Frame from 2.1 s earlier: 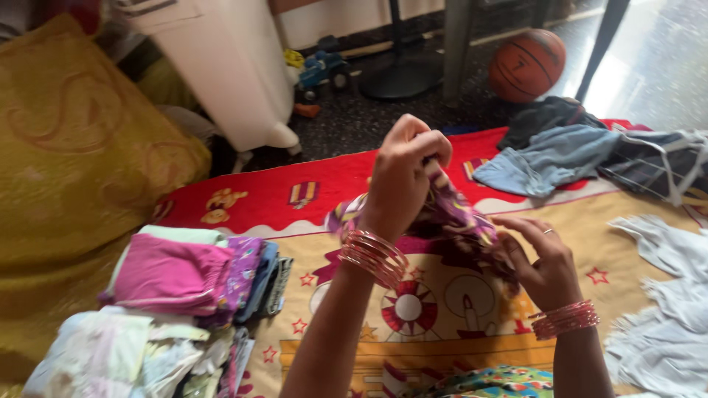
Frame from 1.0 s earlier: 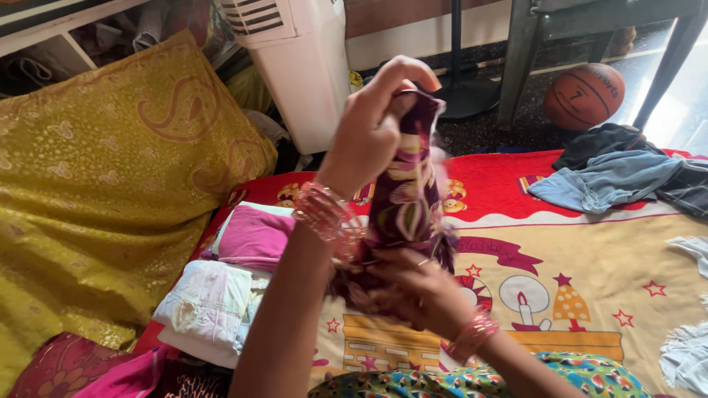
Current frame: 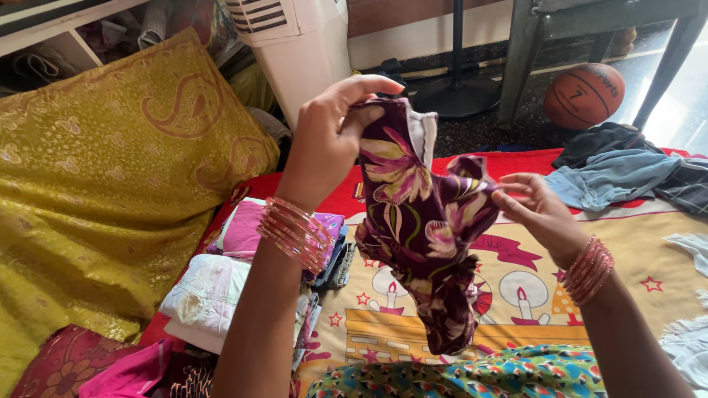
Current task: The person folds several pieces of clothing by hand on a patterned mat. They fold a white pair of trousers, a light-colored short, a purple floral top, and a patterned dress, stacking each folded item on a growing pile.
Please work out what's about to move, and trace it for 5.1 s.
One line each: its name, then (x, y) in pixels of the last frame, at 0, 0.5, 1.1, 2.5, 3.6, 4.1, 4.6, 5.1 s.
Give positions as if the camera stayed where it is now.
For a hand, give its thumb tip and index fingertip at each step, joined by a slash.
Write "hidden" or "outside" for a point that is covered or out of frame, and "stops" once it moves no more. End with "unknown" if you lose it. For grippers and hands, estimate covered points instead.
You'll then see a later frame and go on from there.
purple floral top: (423, 221) (422, 231) (426, 220) (417, 93) (445, 262) (447, 253) (431, 246) (430, 253)
left hand: (373, 110)/(394, 89) (395, 119)/(432, 97) (353, 121)/(378, 98) (352, 61)/(344, 62) (428, 315)/(419, 307) (428, 259)/(414, 238) (429, 269)/(413, 245) (400, 261)/(405, 246)
right hand: (501, 198)/(504, 184) (462, 198)/(443, 206) (510, 161)/(506, 158) (535, 60)/(547, 50) (512, 312)/(506, 306) (487, 228)/(504, 224) (436, 246)/(439, 223) (465, 232)/(459, 224)

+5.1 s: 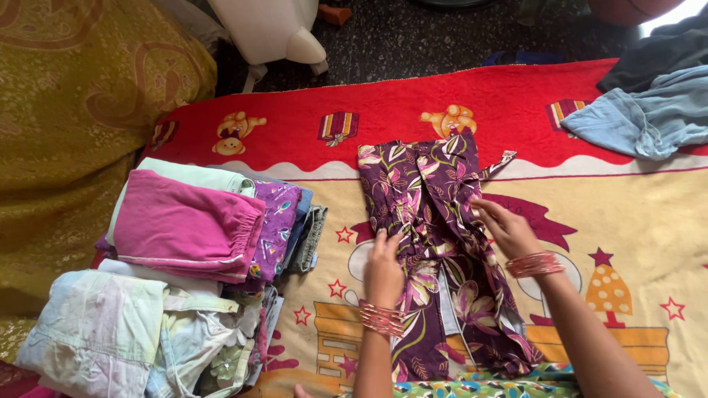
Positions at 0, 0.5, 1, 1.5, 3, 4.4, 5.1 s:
purple floral top: (434, 245) (433, 256) (433, 250) (435, 263) (429, 256) (430, 272) (399, 261)
left hand: (393, 257)/(399, 236) (371, 282)/(389, 245) (396, 284)/(410, 268) (397, 283)/(395, 282) (426, 270)/(402, 239) (410, 283)/(394, 267) (362, 279)/(356, 252)
right hand: (485, 218)/(474, 203) (501, 266)/(472, 222) (491, 266)/(451, 243) (496, 287)/(483, 281) (431, 270)/(440, 240) (464, 281)/(494, 237) (478, 251)/(480, 195)

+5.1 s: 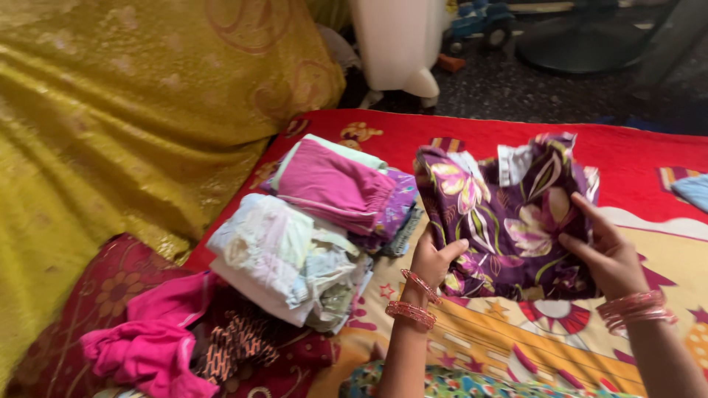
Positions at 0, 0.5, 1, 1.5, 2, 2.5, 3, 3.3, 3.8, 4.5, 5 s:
purple floral top: (509, 223) (366, 159) (330, 182) (325, 180) (325, 176) (320, 180) stops
left hand: (464, 242)/(461, 222) (343, 210)/(330, 197) (327, 211)/(279, 214) (321, 210)/(293, 200) (353, 212)/(332, 198) (366, 212)/(343, 186) (448, 240)/(457, 197) (510, 261)/(532, 220) (638, 278)/(672, 235) outside outside
right hand: (565, 241)/(573, 199) (418, 148)/(409, 100) (366, 155)/(359, 126) (363, 155)/(358, 136) (351, 191)/(351, 164) (364, 199)/(360, 166) (454, 227)/(448, 190) (515, 254)/(518, 215) (641, 267)/(660, 231) outside outside

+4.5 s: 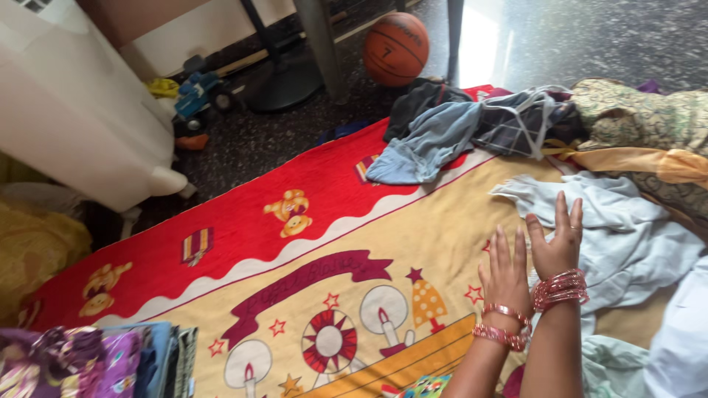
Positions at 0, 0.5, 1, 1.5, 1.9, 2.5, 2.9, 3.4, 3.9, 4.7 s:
beige patterned dress with orange bow: (647, 133) (647, 133) (655, 133) (658, 142) (561, 157) (379, 235) stops
bunch of maroon and blue floral clothes: hidden hidden hidden hidden hidden (532, 116) (524, 111) (527, 110) (540, 123) (570, 208)
left hand: (544, 283)/(518, 228) (561, 318)/(565, 268) (559, 307)/(563, 259) (561, 298)/(544, 250) (573, 289)/(523, 247) (503, 267)/(472, 267) (516, 268)/(469, 255) (514, 269)/(467, 257) (517, 271)/(469, 258) (499, 262)/(457, 246)
right hand: (528, 218)/(562, 191) (605, 194)/(647, 166) (645, 191)/outside (634, 184)/(638, 180) (494, 215)/(491, 203) (415, 291)/(392, 276) (511, 145)/(527, 116) (513, 140)/(531, 89) (525, 147)/(527, 132) (583, 243)/(574, 217)

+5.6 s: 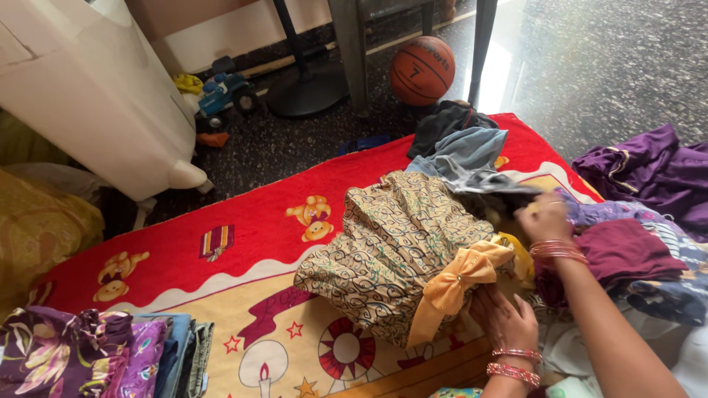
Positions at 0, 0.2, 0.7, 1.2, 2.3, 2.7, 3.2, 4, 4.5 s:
beige patterned dress with orange bow: (398, 256) (398, 256) (405, 257) (400, 254) (318, 393) (307, 396) outside outside outside
dark plaid garment with white trim: (496, 199) (545, 209) (593, 263) stops
left hand: (519, 298)/(487, 278) (523, 299)/(491, 280) (394, 304)/(368, 301) (357, 311)/(353, 308) (143, 384)/(167, 341) outside (136, 379)/(112, 353) (28, 370)/(23, 360) outside/(64, 379)
right hand: (522, 206)/(534, 200) (574, 212)/(598, 200) (466, 261)/(480, 249) (433, 238)/(438, 198) (397, 260)/(373, 223) (414, 259)/(379, 238) (449, 245)/(408, 235) (477, 397)/(559, 327) (516, 240)/(513, 229)

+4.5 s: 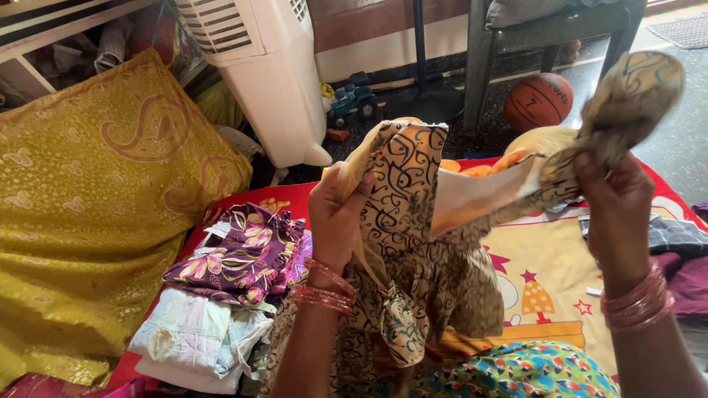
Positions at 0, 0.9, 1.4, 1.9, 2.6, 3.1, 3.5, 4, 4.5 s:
beige patterned dress with orange bow: (420, 254) (422, 264) (455, 280) (485, 295) (493, 292) (501, 283) (497, 278) (453, 266) (463, 260)
left hand: (371, 176)/(372, 167) (362, 187)/(365, 178) (358, 218)/(332, 210) (447, 183)/(459, 198) (439, 205)/(451, 186) (359, 273)/(361, 211) (385, 227)/(388, 215) (353, 171)/(375, 159) (385, 195)/(373, 162)
right hand: (582, 164)/(581, 162) (528, 206)/(528, 179) (495, 188)/(502, 162) (464, 203)/(478, 173) (484, 195)/(480, 173) (514, 168)/(515, 150) (522, 153)/(527, 141) (534, 133)/(558, 121) (536, 142)/(505, 147)

